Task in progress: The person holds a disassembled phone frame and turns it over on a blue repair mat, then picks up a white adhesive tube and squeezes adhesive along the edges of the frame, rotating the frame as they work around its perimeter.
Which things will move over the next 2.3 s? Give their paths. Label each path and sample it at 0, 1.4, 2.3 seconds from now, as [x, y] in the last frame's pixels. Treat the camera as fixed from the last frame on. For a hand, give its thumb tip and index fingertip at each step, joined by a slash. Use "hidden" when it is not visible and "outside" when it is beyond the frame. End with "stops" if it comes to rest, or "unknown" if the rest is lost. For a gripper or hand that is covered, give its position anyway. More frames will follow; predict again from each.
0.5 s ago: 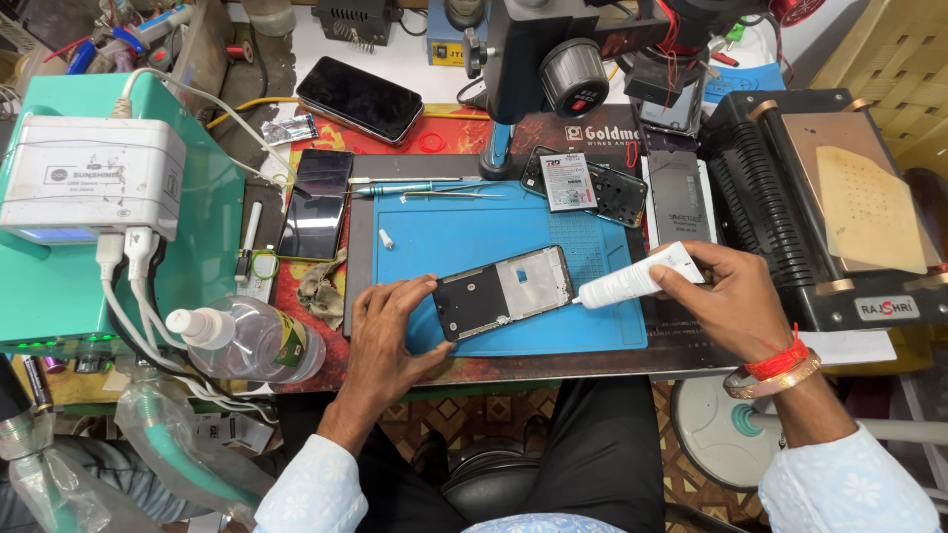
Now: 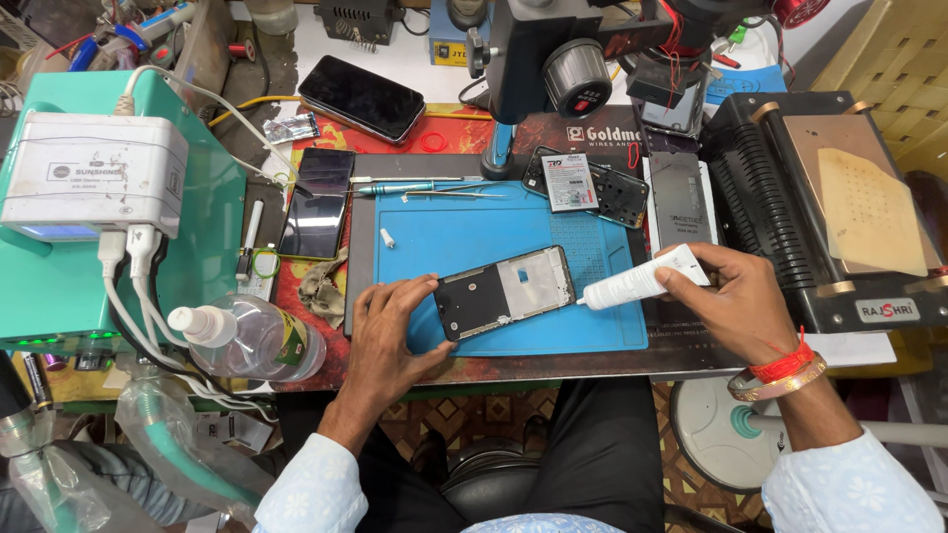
white adhesive tube: [644, 278] [556, 329] [460, 378]
left hand: [451, 350]/[434, 283] [557, 371]/[534, 315] [473, 372]/[483, 355]
right hand: [664, 277]/[664, 258] [585, 364]/[571, 345] [389, 236]/[409, 225]

